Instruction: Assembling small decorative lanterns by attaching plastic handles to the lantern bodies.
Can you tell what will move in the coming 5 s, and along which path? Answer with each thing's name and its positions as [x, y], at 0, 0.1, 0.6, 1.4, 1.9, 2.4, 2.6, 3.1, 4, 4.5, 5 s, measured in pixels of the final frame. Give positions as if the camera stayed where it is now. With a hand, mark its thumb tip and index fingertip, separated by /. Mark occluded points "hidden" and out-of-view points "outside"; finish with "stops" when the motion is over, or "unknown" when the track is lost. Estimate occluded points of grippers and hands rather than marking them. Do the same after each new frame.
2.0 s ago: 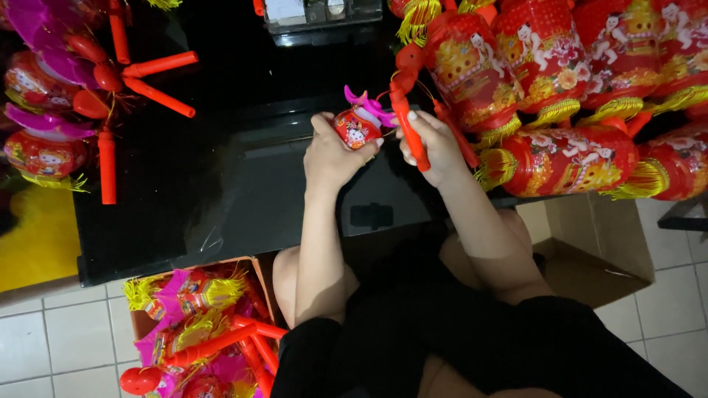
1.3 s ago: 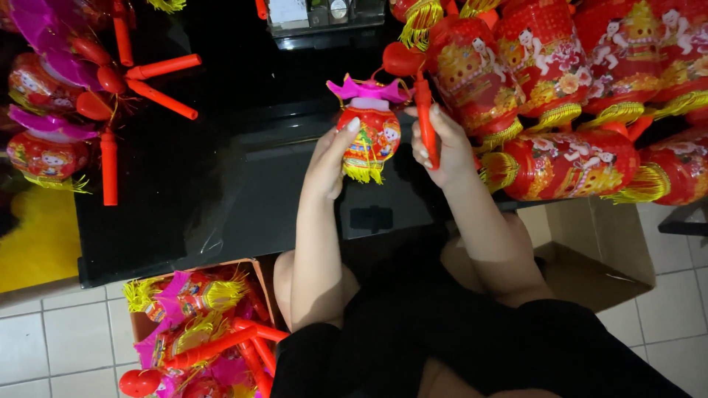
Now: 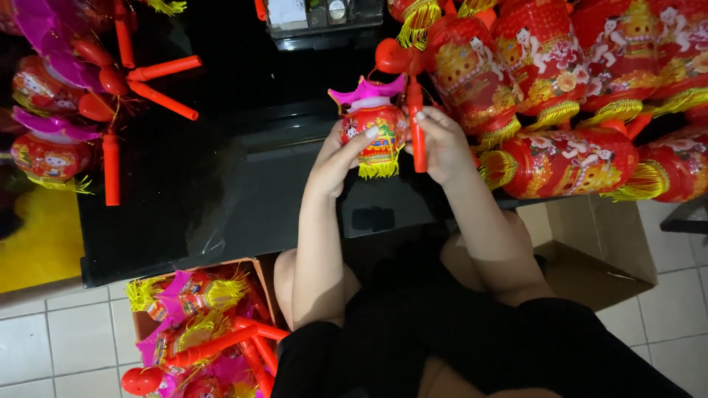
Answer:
small round red lantern with pink roof: [374, 129] [367, 129] [372, 121] [382, 131] [381, 131] [377, 125] [372, 119] [377, 119] [402, 123] [372, 139] [373, 127]
red plastic tube handle: [417, 128] [414, 126] [421, 132] [427, 127] [436, 120] [424, 130] [429, 127] [429, 124] [434, 102] [411, 139] [425, 124]
left hand: [379, 129]/[370, 115] [383, 135]/[358, 114] [381, 165]/[352, 107] [391, 171]/[374, 134] [397, 156]/[377, 122] [359, 124]/[380, 125] [337, 112]/[389, 118] [357, 118]/[376, 123] [371, 138]/[382, 133] [379, 142]/[374, 123] [360, 135]/[365, 119]
right hand: [418, 115]/[411, 112] [409, 118]/[407, 113] [422, 145]/[419, 113] [423, 170]/[426, 123] [438, 116]/[440, 102] [436, 109]/[417, 119] [439, 108]/[412, 107] [437, 105]/[417, 105] [448, 102]/[416, 96] [410, 134]/[403, 122] [438, 109]/[410, 106]

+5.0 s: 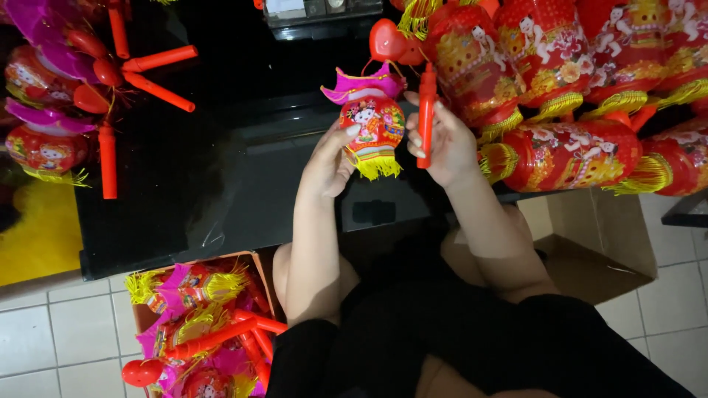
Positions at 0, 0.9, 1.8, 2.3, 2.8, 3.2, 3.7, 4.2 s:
small round red lantern with pink roof: [372, 122] [375, 120] [323, 137] [295, 155] stops
red plastic tube handle: [426, 117] [433, 136] [411, 121] [404, 129] [398, 144] [375, 124] [384, 118] [387, 117]
left hand: [360, 129]/[364, 113] [375, 147]/[367, 97] [353, 152]/[307, 134] [397, 156]/[389, 148] [388, 121]/[388, 111] [359, 109]/[361, 101] [354, 107]/[359, 97] [349, 108]/[355, 96]
right hand: [438, 103]/[410, 99] [410, 133]/[417, 113] [414, 112]/[404, 122] [402, 120]/[393, 120] [394, 136]/[384, 133] [396, 132]/[395, 138] [406, 125]/[407, 129] [403, 127]/[409, 117]

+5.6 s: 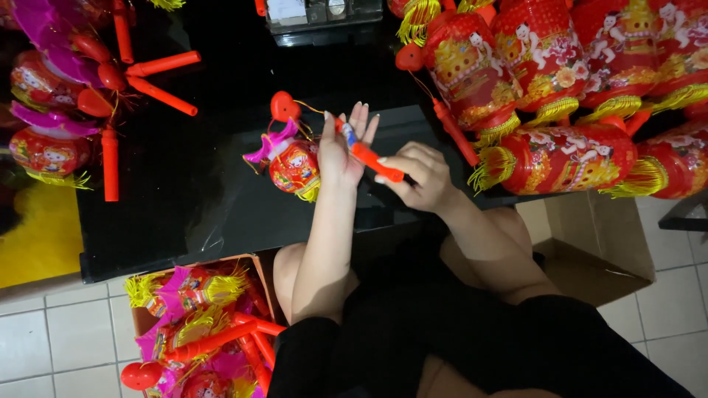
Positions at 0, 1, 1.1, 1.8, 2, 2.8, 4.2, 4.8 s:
red plastic tube handle: [376, 163] [422, 143] [397, 137] [389, 148] [388, 140] [397, 129] [375, 137] [369, 136]
pair of blue and white batteries: [350, 136] [379, 150] [376, 148] [377, 134] [378, 132] [391, 112] [393, 118] [393, 118]
left hand: [328, 111]/[344, 117] [363, 118]/[376, 124] [354, 118]/[367, 123] [353, 121]/[363, 123] [352, 118]/[362, 121] [364, 120]/[371, 118] [341, 108]/[343, 99] [341, 109]/[338, 100]
right hand: [377, 175]/[377, 163] [438, 108]/[425, 102] [380, 141]/[382, 124] [373, 143]/[371, 119] [376, 143]/[383, 115] [390, 137]/[403, 105] [382, 150]/[389, 143] [375, 152]/[381, 137]

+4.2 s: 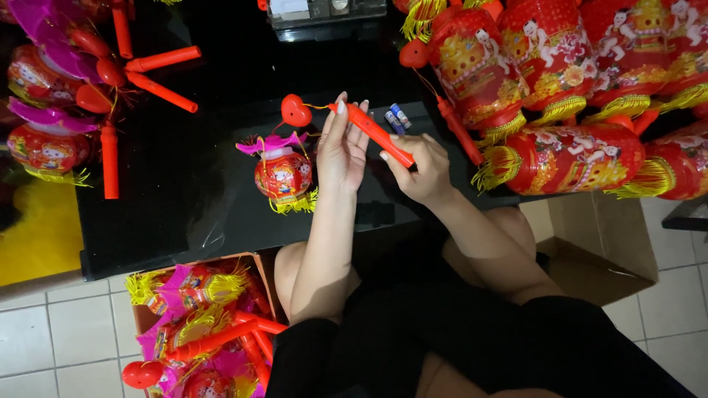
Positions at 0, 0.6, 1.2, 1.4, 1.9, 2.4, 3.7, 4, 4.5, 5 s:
left hand: [343, 107]/[346, 97] [344, 108]/[341, 98] [354, 115]/[345, 95] [353, 110]/[343, 95] [351, 111]/[345, 98] [353, 111]/[346, 93] [363, 112]/[354, 97] stops
right hand: [385, 150]/[392, 142] [378, 151]/[384, 136] [404, 132]/[391, 141] [397, 141]/[391, 135] [393, 146]/[396, 136] [388, 145]/[399, 135] [391, 145]/[391, 140] [383, 152]/[398, 127] [393, 138]/[383, 147] [392, 141]/[388, 137]

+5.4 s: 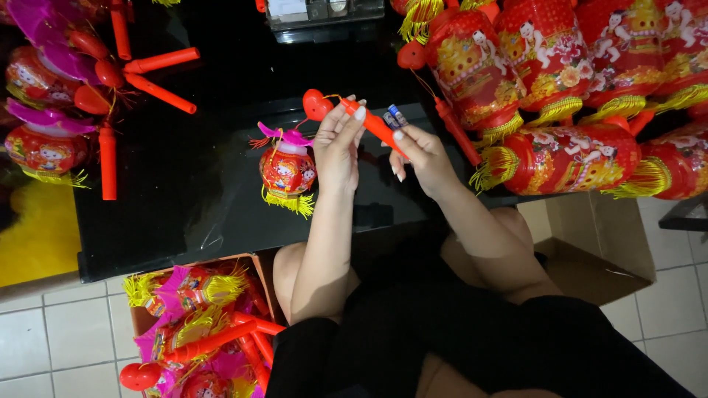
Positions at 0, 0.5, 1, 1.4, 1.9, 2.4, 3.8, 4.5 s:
small round red lantern with pink roof: [288, 169] [288, 169] [288, 169] [310, 154] [323, 163] [368, 166] [345, 149] [329, 162]
red plastic tube handle: [378, 128] [377, 127] [383, 124] [380, 113] [392, 118] [399, 123] [406, 109] [381, 119]
left hand: [364, 113]/[353, 97] [364, 114]/[353, 96] [385, 131]/[351, 102] [338, 159]/[290, 101] [336, 146]/[269, 120] [369, 146]/[335, 123] [372, 147]/[366, 133] [349, 138]/[350, 135]
right hand: [397, 134]/[385, 142] [393, 141]/[384, 146] [396, 135]/[390, 140] [399, 131]/[385, 129] [401, 126]/[384, 127] [403, 140]/[392, 133] [407, 134]/[401, 118] [383, 132]/[373, 124]

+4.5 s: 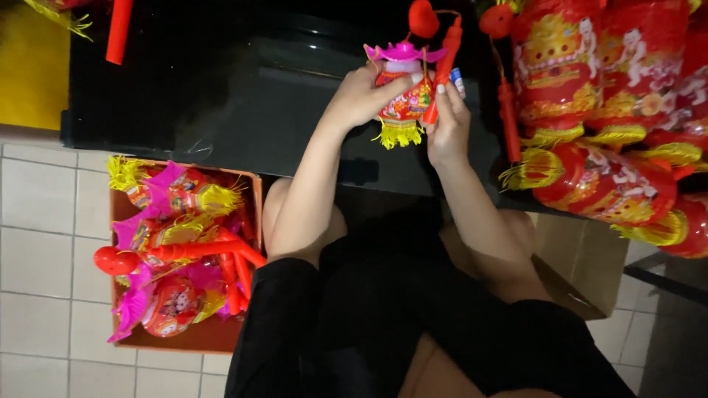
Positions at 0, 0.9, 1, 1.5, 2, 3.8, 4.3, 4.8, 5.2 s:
small round red lantern with pink roof: [402, 94] [384, 62] [386, 59] [362, 67] [140, 248] hidden hidden hidden [197, 298]
red plastic tube handle: [442, 73] [421, 33] [422, 32] [403, 49] [181, 199] hidden hidden hidden hidden
small round red lantern with pink roof: hidden hidden hidden hidden hidden hidden hidden outside [361, 29]
left hand: [416, 79]/[410, 77] [385, 41]/[381, 40] [388, 36]/[391, 32] [378, 68]/[352, 53] [153, 241]/[105, 254] unknown
right hand: [440, 88]/[430, 76] [420, 51]/[411, 39] [421, 47]/[412, 35] [408, 62]/[403, 62] [189, 205]/[175, 199] [377, 44]/[381, 22] [386, 41]/[393, 18] [388, 39]/[409, 4] [391, 66]/outside

